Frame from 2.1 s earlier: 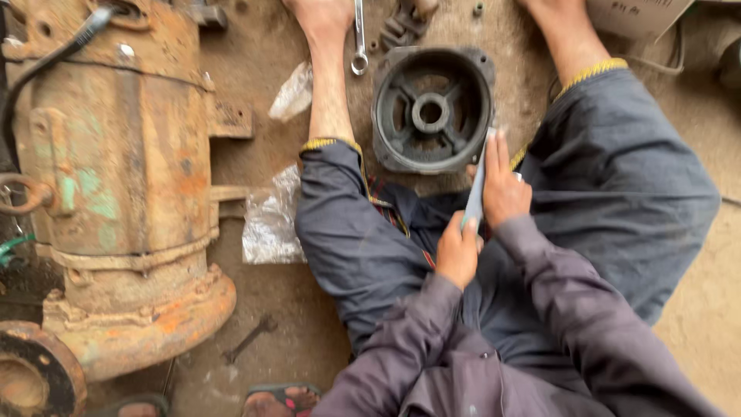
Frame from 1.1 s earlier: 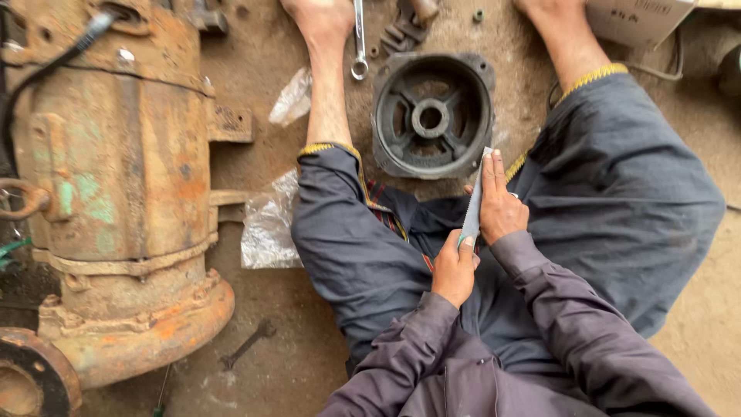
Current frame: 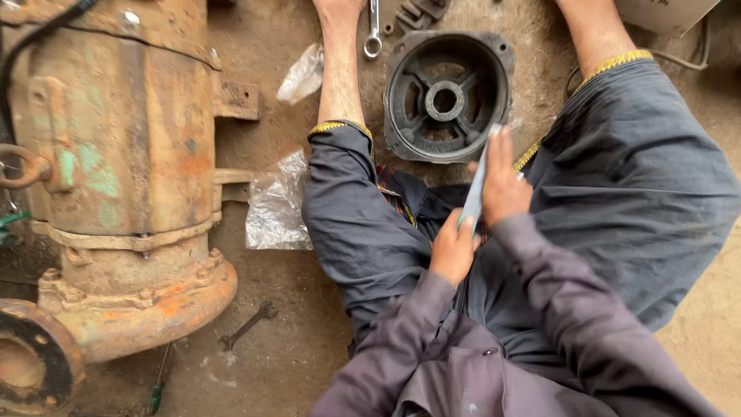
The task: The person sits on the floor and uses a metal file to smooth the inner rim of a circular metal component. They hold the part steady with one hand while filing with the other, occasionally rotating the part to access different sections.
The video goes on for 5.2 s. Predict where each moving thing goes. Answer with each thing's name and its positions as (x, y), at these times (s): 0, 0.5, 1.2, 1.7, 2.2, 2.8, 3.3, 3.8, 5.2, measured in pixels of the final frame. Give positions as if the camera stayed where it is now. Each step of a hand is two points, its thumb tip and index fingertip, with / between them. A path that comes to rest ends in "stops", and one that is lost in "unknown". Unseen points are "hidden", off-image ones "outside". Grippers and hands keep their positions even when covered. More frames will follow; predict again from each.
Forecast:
flat metal file with green handle: (476, 189) (457, 223) (442, 219) (435, 206) (493, 208) (590, 165) (539, 197) (571, 162) (556, 162)
left hand: (467, 225)/(470, 226) (453, 252)/(462, 254) (436, 247)/(441, 248) (420, 217)/(422, 225) (386, 14)/outside (454, 192)/(449, 181) (451, 198)/(451, 190) (454, 202)/(453, 194) (417, 171)/(404, 149)
right hand: (471, 176)/(494, 141) (453, 202)/(473, 172) (444, 196)/(460, 162) (463, 201)/(479, 160) (510, 169)/(509, 153) (519, 154)/(515, 128) (493, 172)/(501, 148) (519, 170)/(509, 150) (492, 163)/(485, 143)

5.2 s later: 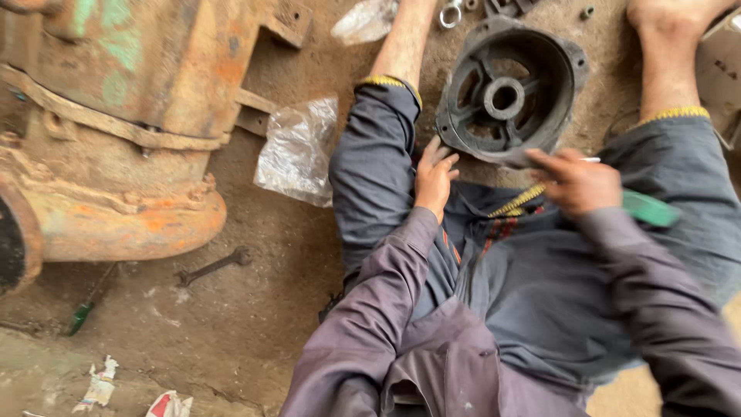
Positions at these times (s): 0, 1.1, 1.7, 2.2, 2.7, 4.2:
flat metal file with green handle: (593, 188) (501, 189) (498, 198) (490, 170) (492, 192) (491, 160)
left hand: (448, 156)/(439, 131) (447, 161)/(449, 135) (447, 163)/(453, 134) (444, 162)/(447, 136) stops
right hand: (529, 171)/(528, 149) (456, 155)/(461, 132) (456, 149)/(462, 126) (456, 155)/(462, 133) (450, 151)/(458, 130) (458, 143)/(467, 124)

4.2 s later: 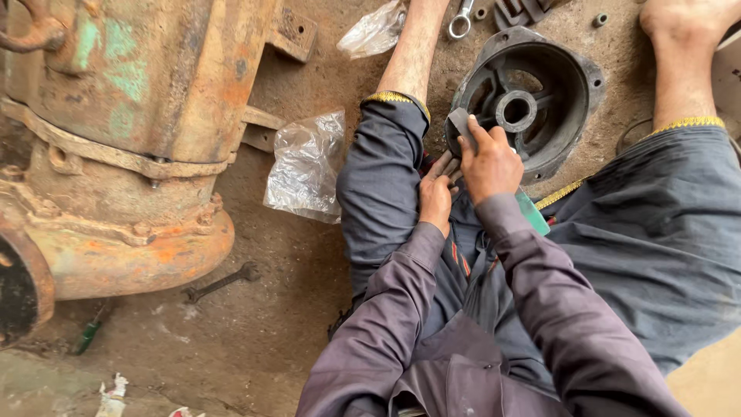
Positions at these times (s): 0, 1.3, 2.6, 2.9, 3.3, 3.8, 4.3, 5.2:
flat metal file with green handle: (498, 173) (622, 211) (532, 209) (507, 197) (505, 225) (507, 219) (578, 126) (468, 196)
left hand: (447, 174)/(452, 148) (451, 176)/(440, 140) (451, 175)/(445, 142) (452, 165)/(448, 141) (458, 171)/(457, 142) (489, 230)/(491, 219) (498, 170)/(499, 157) (432, 237)/(435, 226)
right hand: (465, 156)/(473, 136) (581, 184)/(590, 164) (481, 171)/(491, 148) (468, 172)/(471, 147) (462, 177)/(468, 162) (530, 188)/(515, 193) (631, 124)/(682, 90) (443, 250)/(433, 241)

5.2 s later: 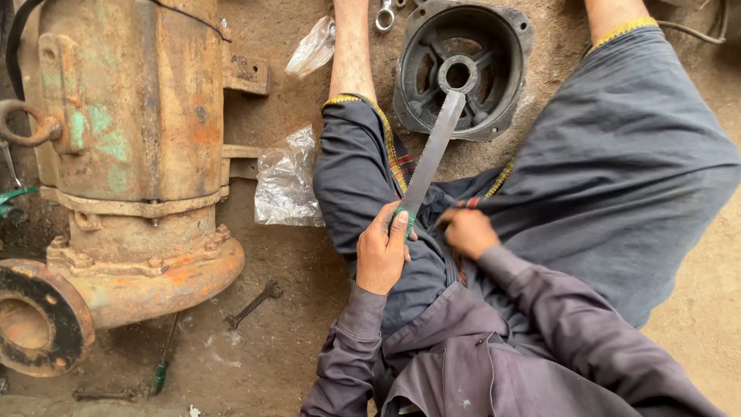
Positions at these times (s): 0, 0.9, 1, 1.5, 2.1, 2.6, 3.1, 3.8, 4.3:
flat metal file with green handle: (428, 166) (446, 186) (445, 186) (460, 181) (446, 177) (438, 181) (456, 177) (469, 178) (490, 165)
left hand: (403, 212)/(409, 203) (424, 210)/(428, 212) (422, 210)/(427, 212) (440, 194)/(442, 193) (418, 195)/(420, 199) (419, 195)/(420, 195) (420, 194)/(422, 195) (446, 198)/(450, 202) (480, 195)/(486, 206)
right hand: (445, 228)/(435, 222) (461, 181)/(475, 142) (462, 180)/(475, 144) (479, 173)/(493, 136) (457, 181)/(471, 147) (448, 192)/(474, 150) (447, 189)/(479, 149) (462, 185)/(493, 140) (494, 162)/(506, 127)

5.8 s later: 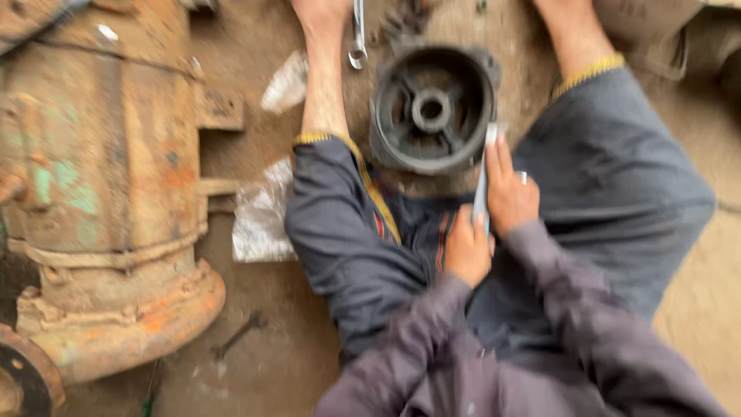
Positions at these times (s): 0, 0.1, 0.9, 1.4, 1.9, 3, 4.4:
flat metal file with green handle: (482, 191) (479, 204) (477, 192) (459, 210) (469, 183) (560, 224) (475, 188)
left hand: (481, 225)/(485, 228) (480, 230)/(483, 229) (476, 221)/(477, 220) (462, 229)/(461, 223) (463, 221)/(466, 223) outside (467, 209)/(482, 220)
right hand: (491, 188)/(492, 153) (486, 189)/(491, 156) (487, 180)/(488, 146) (472, 187)/(477, 154) (470, 186)/(481, 149) (530, 187)/(526, 166) (480, 164)/(479, 128)

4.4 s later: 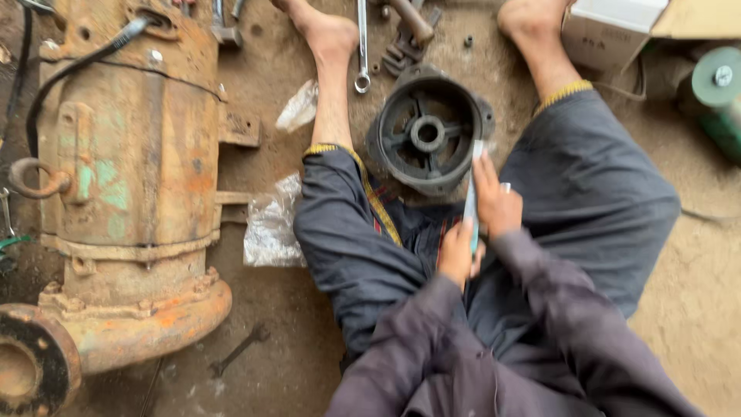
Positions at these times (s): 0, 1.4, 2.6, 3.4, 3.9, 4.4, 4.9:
flat metal file with green handle: (471, 203) (470, 213) (472, 216) (552, 191) (500, 252) (470, 231) (470, 232)
left hand: (465, 223)/(479, 234) (469, 228)/(481, 238) (473, 229)/(484, 239) (479, 176)/(465, 158) (452, 203)/(441, 189) (470, 254)/(478, 260) (469, 250)/(478, 255)
right hand: (475, 180)/(473, 147) (473, 187)/(478, 154) (482, 185)/(482, 151) (539, 155)/(558, 130) (491, 223)/(501, 194) (460, 214)/(476, 181) (456, 206)/(477, 173)

